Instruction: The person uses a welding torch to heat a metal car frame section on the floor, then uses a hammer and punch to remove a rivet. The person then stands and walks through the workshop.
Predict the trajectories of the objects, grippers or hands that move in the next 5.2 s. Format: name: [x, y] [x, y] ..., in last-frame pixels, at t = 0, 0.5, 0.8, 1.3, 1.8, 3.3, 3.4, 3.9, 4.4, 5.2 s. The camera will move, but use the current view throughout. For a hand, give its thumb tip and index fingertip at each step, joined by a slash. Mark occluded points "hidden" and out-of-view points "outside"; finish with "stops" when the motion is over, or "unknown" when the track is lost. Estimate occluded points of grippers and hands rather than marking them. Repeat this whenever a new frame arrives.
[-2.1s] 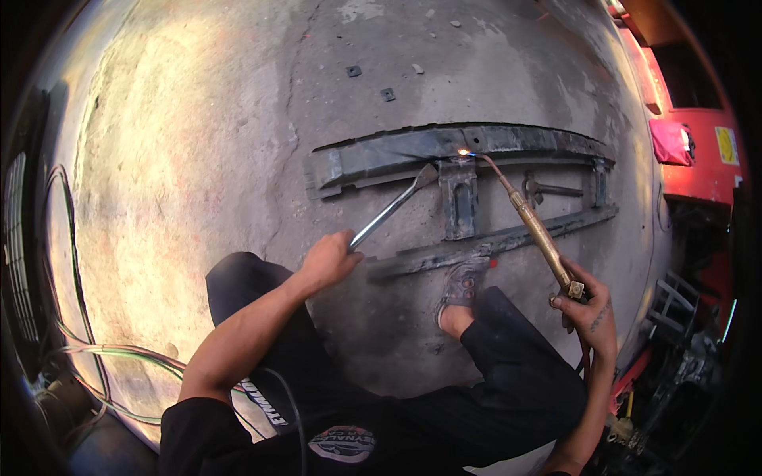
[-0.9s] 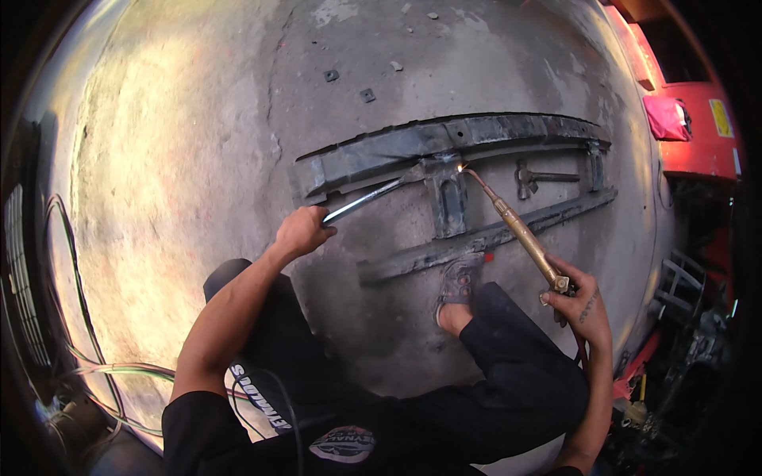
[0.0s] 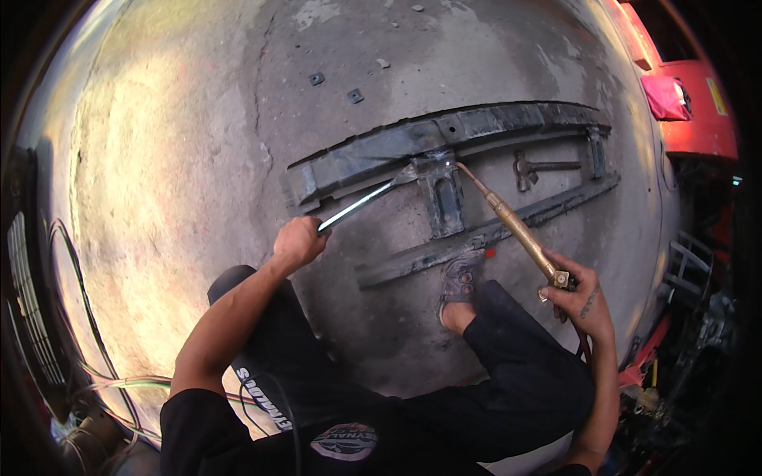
long steel chisel bar: [355, 205] [355, 202] [346, 206] [335, 215] [337, 231] [342, 231] [343, 231] [341, 231] [339, 233] [342, 208]
left hand: [327, 233]/[320, 232] [328, 234]/[320, 229] [324, 237]/[315, 229] [312, 243]/[301, 235] [320, 251]/[309, 242] [334, 242]/[317, 238] [334, 242]/[318, 239] [333, 242]/[317, 238] [331, 243]/[314, 240] [323, 229]/[308, 230]

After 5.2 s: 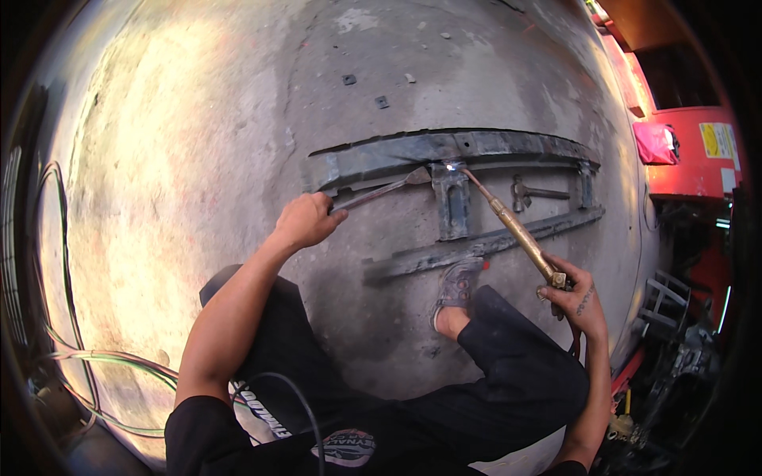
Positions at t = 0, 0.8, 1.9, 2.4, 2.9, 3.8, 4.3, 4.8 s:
long steel chisel bar: [363, 198] [364, 195] [378, 181] [366, 177] [367, 196] [370, 193] [361, 196] [342, 215]
left hand: [344, 214]/[325, 215] [341, 215]/[325, 214] [355, 196]/[344, 191] [342, 189]/[327, 188] [340, 214]/[327, 213] [348, 204]/[333, 208] [333, 211]/[318, 213] [316, 230]/[301, 225]

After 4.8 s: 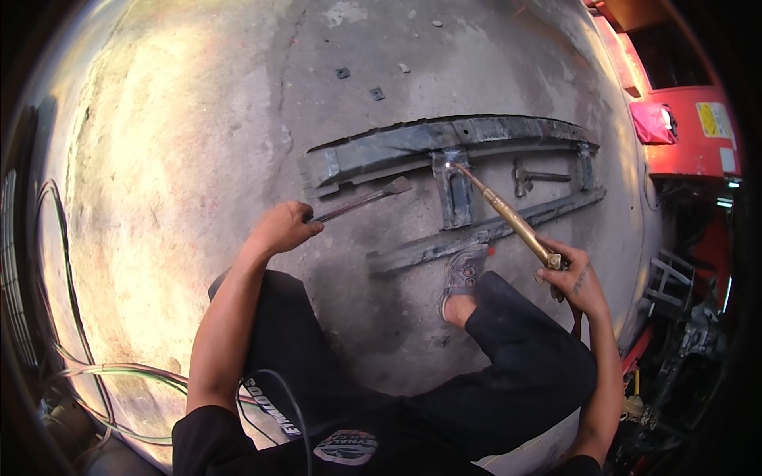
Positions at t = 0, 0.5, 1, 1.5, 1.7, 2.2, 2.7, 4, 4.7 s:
brass welding torch: [516, 221] [522, 227] [516, 225] [541, 222] [542, 222] [542, 217] [535, 221] [523, 221] [520, 226]
long steel chisel bar: [344, 209] [371, 217] stops
left hand: [319, 227]/[304, 223] [343, 227]/[342, 220] [345, 236]/[343, 229] [379, 249]/[374, 235] [371, 260]/[364, 247] [426, 307]/[418, 292] [468, 319]/[464, 301] [448, 311]/[444, 301] [449, 310]/[443, 301]
right hand: [543, 277]/[539, 239] [547, 280]/[543, 239] [543, 276]/[541, 237] [564, 259]/[559, 235] [566, 254]/[557, 232] [562, 245]/[550, 226] [555, 253]/[543, 234] [548, 262]/[539, 241] [542, 276]/[536, 243]

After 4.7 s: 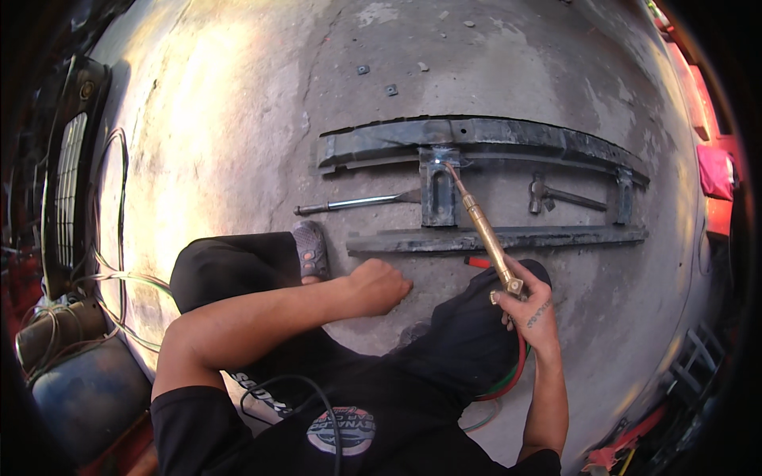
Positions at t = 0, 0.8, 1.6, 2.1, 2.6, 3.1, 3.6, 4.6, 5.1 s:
right hand: [499, 296]/[505, 258] [504, 300]/[512, 264] [499, 300]/[507, 263] [484, 300]/[491, 262] [495, 301]/[504, 264] [485, 300]/[492, 263] [492, 298]/[501, 261] [496, 298]/[505, 262] [484, 299]/[491, 262]

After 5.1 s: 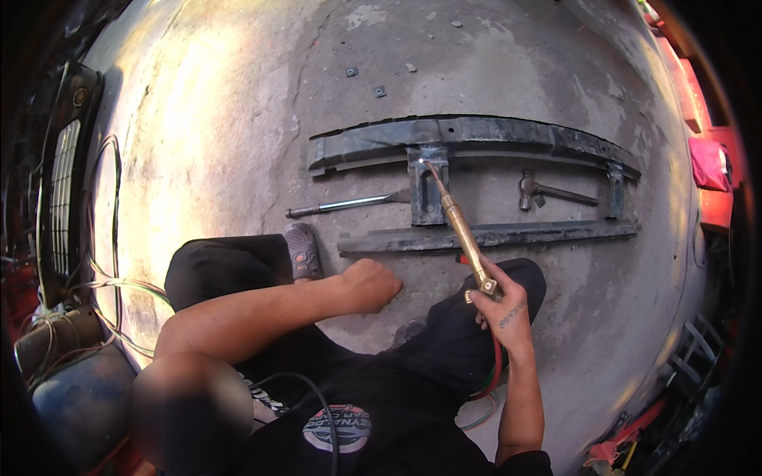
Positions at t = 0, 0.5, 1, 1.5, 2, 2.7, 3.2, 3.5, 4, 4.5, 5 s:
brass welding torch: [463, 234] [478, 234] [464, 232] [482, 236] [463, 231] [464, 234] [473, 231] [471, 221] [476, 231] stops
right hand: [475, 296]/[481, 259] [484, 295]/[493, 259] [473, 293]/[480, 257] [490, 286]/[495, 260] [478, 283]/[481, 258] [476, 295]/[482, 260] [481, 293]/[489, 258] [479, 281]/[486, 248] [486, 280]/[491, 257] stops

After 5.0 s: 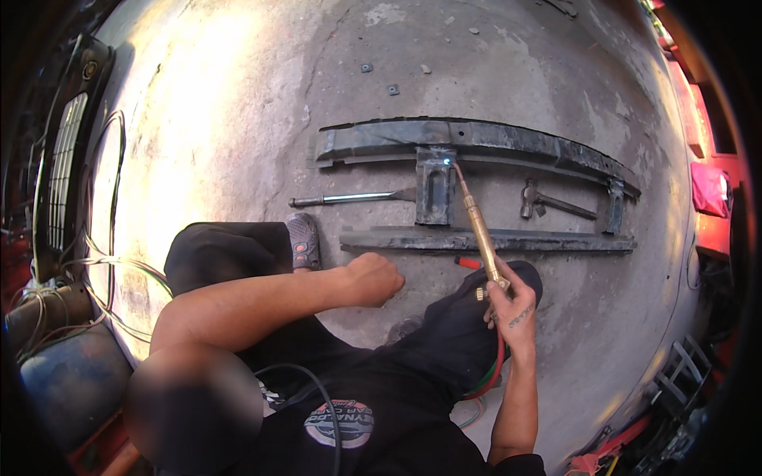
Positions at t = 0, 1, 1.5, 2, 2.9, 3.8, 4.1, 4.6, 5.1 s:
right hand: [491, 284]/[494, 259] [496, 284]/[498, 259] [489, 290]/[497, 259] [487, 293]/[497, 260] [487, 292]/[496, 260] [487, 285]/[490, 259] [490, 277]/[490, 256] [502, 265]/[505, 244] [498, 266]/[506, 244]

